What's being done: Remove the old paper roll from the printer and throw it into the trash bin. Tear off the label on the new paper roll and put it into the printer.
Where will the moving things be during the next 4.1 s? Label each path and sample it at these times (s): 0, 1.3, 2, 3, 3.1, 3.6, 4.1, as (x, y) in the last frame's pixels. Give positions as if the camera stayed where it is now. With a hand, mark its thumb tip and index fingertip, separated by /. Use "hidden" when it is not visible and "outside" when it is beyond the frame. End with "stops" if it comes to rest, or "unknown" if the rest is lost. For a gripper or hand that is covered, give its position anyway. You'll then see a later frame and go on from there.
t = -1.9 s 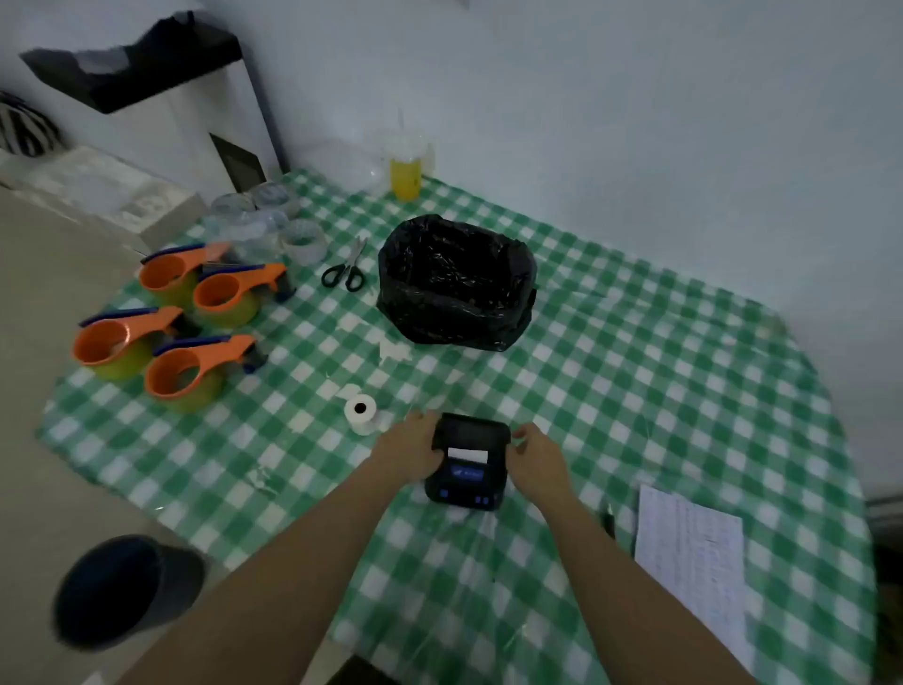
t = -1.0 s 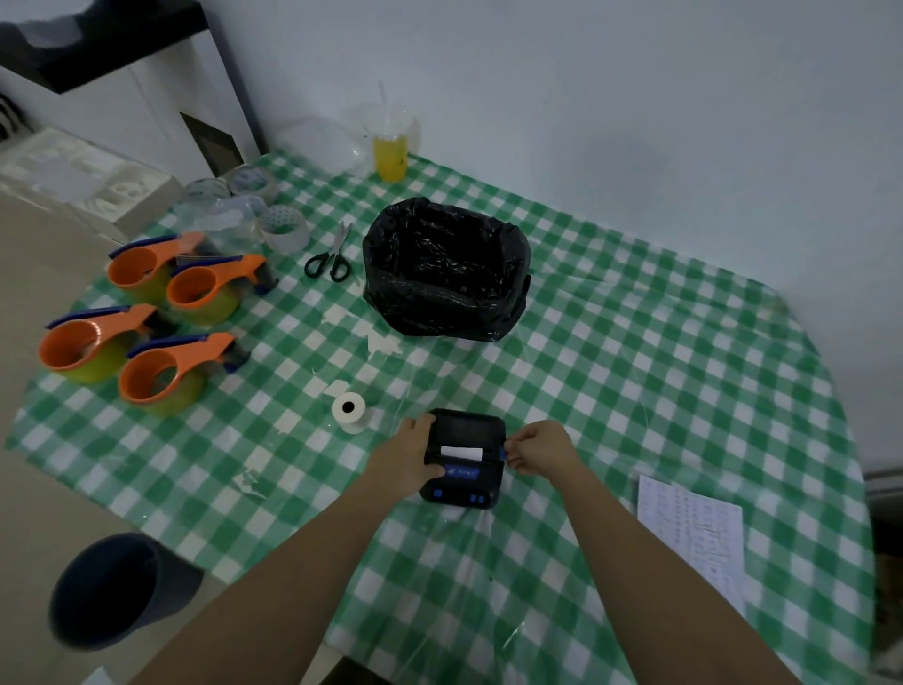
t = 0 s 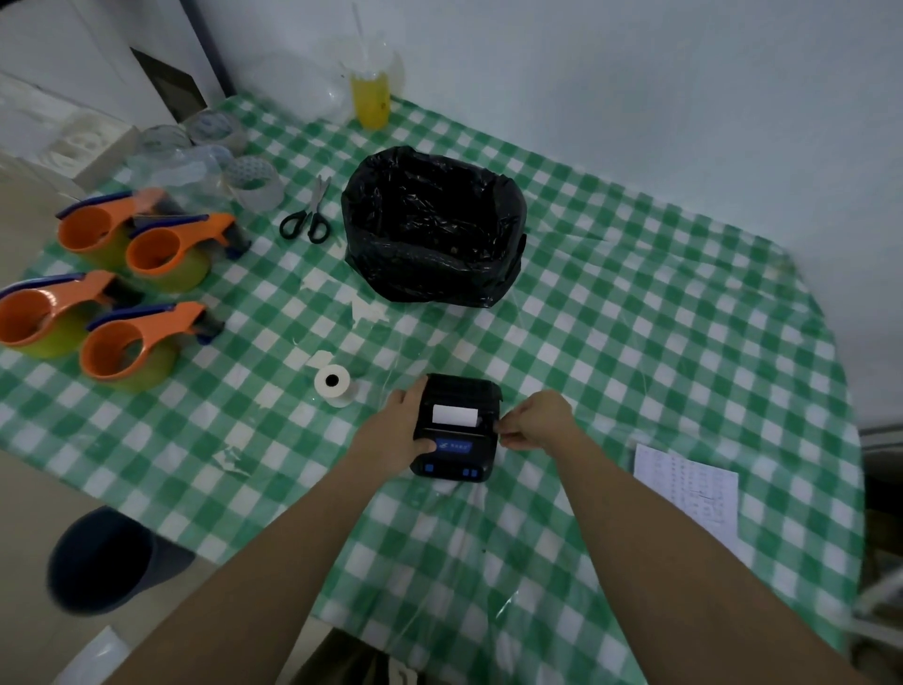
small used paper roll: (454, 415) (460, 392) (440, 147) (426, 227) stops
full white paper roll: (333, 384) (333, 384) (333, 384) (330, 380) (332, 372) (413, 372) (461, 374)
red-bordered sticker label: hidden hidden hidden hidden hidden (421, 370) (464, 362)
left hand: (432, 441)/(426, 369) (454, 434)/(427, 366) (363, 248)/(358, 227) (302, 396)/(303, 373) (313, 398)/(305, 360) (413, 395)/(410, 353) (449, 326)/(455, 362)
right hand: (494, 431)/(508, 436) (474, 403)/(479, 412) (432, 128)/(436, 130) (328, 399)/(330, 367) (325, 392)/(331, 365) (420, 395)/(425, 359) (456, 389)/(467, 362)

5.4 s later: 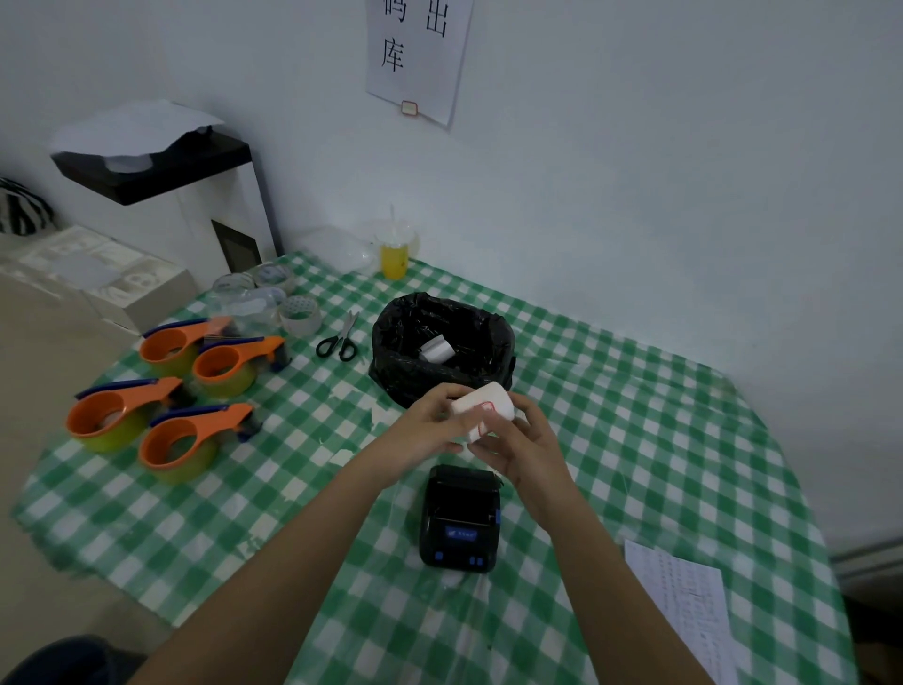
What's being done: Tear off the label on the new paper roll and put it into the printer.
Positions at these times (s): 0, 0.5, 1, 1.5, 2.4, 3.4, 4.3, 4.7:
full white paper roll: (483, 410) (477, 420) (476, 422) (456, 395) (429, 379) (498, 482) (469, 494) (467, 499)
red-bordered sticker label: (485, 414) (483, 424) (486, 423) (492, 379) hidden hidden hidden hidden
left hand: (483, 409)/(484, 399) (488, 439)/(489, 405) (479, 431)/(486, 420) (455, 408)/(459, 404) (434, 388)/(431, 390) (473, 472)/(469, 464) (467, 503)/(474, 480) (465, 499)/(466, 485)
right hand: (486, 412)/(485, 396) (485, 416)/(483, 404) (491, 410)/(487, 412) (506, 373)/(498, 372) (473, 345)/(465, 340) (504, 473)/(495, 471) (465, 502)/(482, 485) (459, 548)/(468, 510)

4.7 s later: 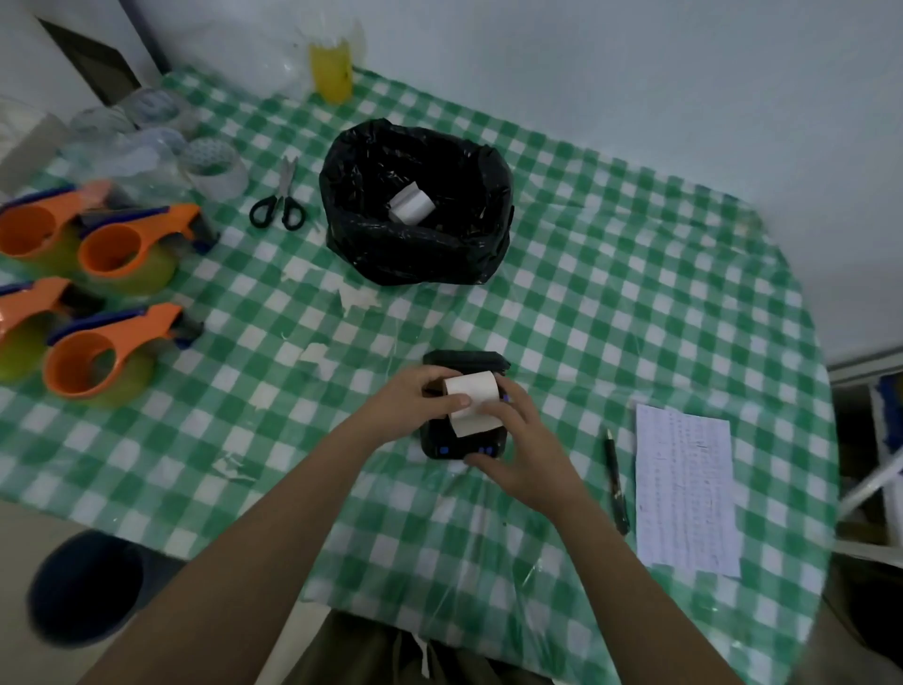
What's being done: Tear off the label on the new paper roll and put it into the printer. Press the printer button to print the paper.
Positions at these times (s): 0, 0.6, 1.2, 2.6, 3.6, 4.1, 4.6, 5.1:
left hand: (470, 398)/(468, 378) (473, 389)/(458, 385) (459, 389)/(440, 374) (452, 428)/(449, 383) (450, 427)/(449, 386) (443, 451)/(426, 399) (443, 450)/(417, 389) (441, 451)/(415, 392)
right hand: (468, 450)/(474, 408) (483, 418)/(479, 414) (481, 416)/(477, 423) (481, 398)/(479, 404) (482, 397)/(482, 397) (502, 436)/(506, 407) (502, 435)/(504, 415) (501, 435)/(505, 415)

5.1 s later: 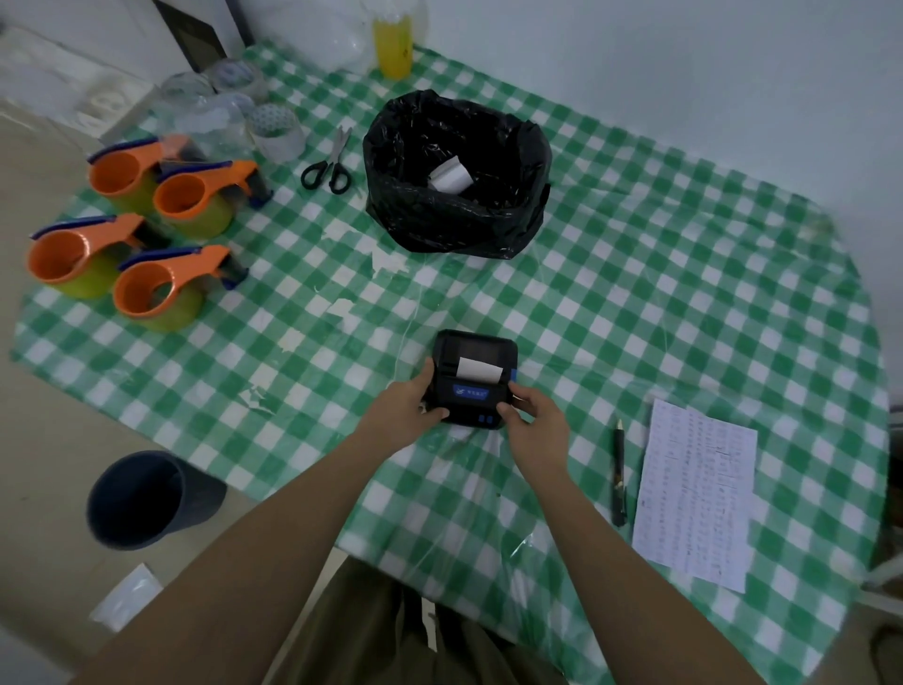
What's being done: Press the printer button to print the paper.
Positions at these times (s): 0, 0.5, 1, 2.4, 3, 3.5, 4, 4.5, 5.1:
right hand: (504, 404)/(512, 386) (505, 405)/(511, 389) (505, 406)/(510, 388) (506, 407)/(510, 390) (510, 411)/(510, 392) (494, 421)/(501, 401) stops

